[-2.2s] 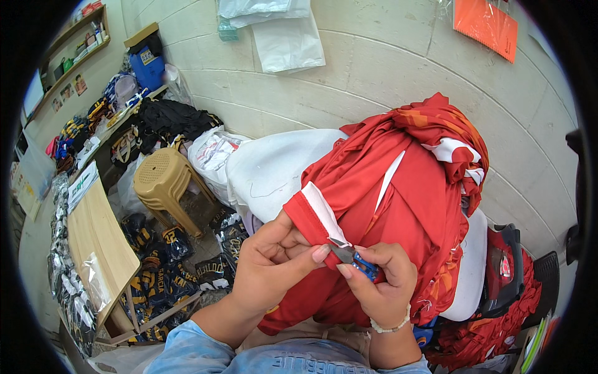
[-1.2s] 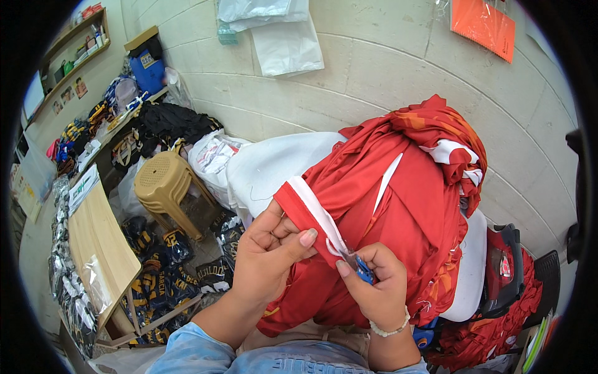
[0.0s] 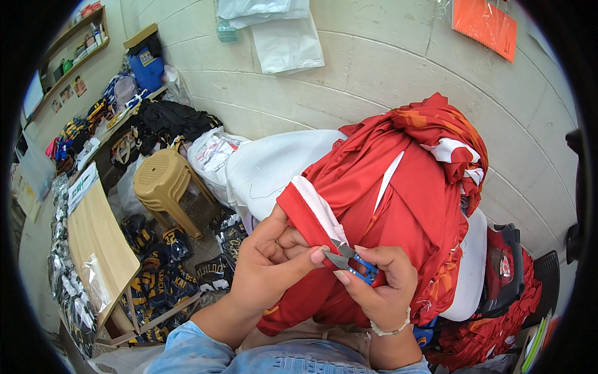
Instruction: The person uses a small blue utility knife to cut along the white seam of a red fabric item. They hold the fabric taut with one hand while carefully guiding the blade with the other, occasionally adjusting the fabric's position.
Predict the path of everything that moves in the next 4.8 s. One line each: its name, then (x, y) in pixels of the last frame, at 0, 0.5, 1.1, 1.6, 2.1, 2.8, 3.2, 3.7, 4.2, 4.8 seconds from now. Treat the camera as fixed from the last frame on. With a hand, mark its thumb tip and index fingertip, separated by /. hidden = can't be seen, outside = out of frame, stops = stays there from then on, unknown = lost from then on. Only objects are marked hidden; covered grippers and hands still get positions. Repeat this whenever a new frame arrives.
blue thread snips: (356, 264) (370, 246) (359, 259) (351, 259) (350, 260) (359, 268) (354, 262) (354, 260) (357, 259) (362, 264)
left hand: (321, 253)/(304, 192) (323, 253)/(304, 193) (311, 245)/(294, 188) (314, 249)/(300, 191) (316, 250)/(302, 193) (313, 247)/(298, 193) (318, 250)/(306, 195) (321, 251)/(310, 198) (325, 252)/(311, 197) (326, 252)/(315, 196)
right hand: (338, 274)/(360, 254) (355, 260)/(369, 243) (339, 272)/(356, 254) (334, 270)/(356, 251) (333, 271)/(353, 254) (336, 272)/(352, 258) (336, 272)/(357, 252) (336, 269)/(354, 253) (338, 270)/(356, 258) (343, 274)/(365, 256)

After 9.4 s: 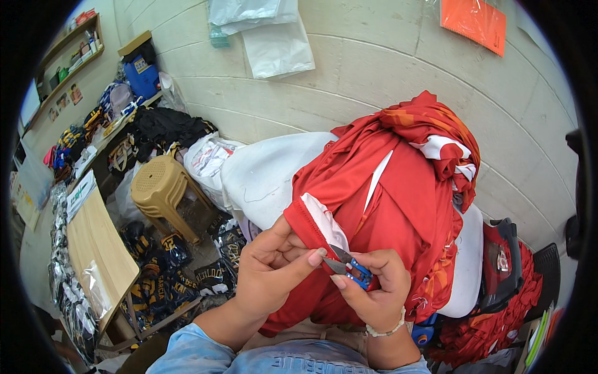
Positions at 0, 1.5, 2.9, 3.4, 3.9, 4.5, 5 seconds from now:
left hand: (318, 255)/(312, 206) (308, 241)/(293, 193) (323, 256)/(312, 204) (313, 246)/(294, 194) (318, 253)/(301, 196) (320, 255)/(303, 199) (325, 255)/(308, 202)

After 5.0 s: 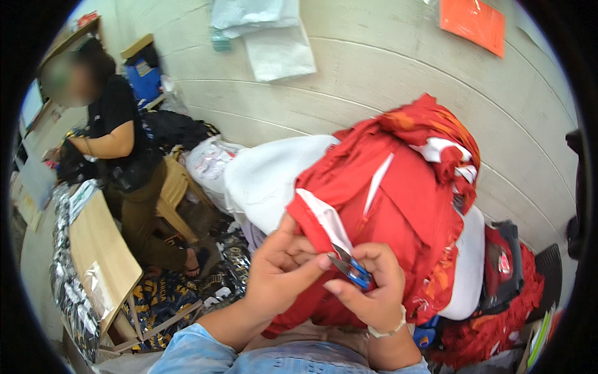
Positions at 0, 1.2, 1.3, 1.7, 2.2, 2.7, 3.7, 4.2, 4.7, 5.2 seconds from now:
blue thread snips: (352, 268) (365, 271) (363, 269) (358, 270) (362, 267) (363, 262) (359, 270) (365, 265) (363, 272) (360, 267)
left hand: (326, 257)/(310, 205) (316, 244)/(301, 196) (319, 246)/(304, 198) (326, 258)/(313, 205) (330, 259)/(313, 205) (331, 258)/(308, 200) (321, 252)/(311, 202) (322, 253)/(313, 204) (319, 251)/(311, 202) (317, 249)/(311, 204)
right hand: (338, 275)/(356, 260) (347, 281)/(367, 262) (343, 278)/(365, 258) (340, 277)/(362, 259) (344, 274)/(362, 259) (346, 271)/(363, 258) (339, 279)/(361, 261) (352, 271)/(367, 256) (343, 280)/(366, 259) (339, 273)/(365, 258)

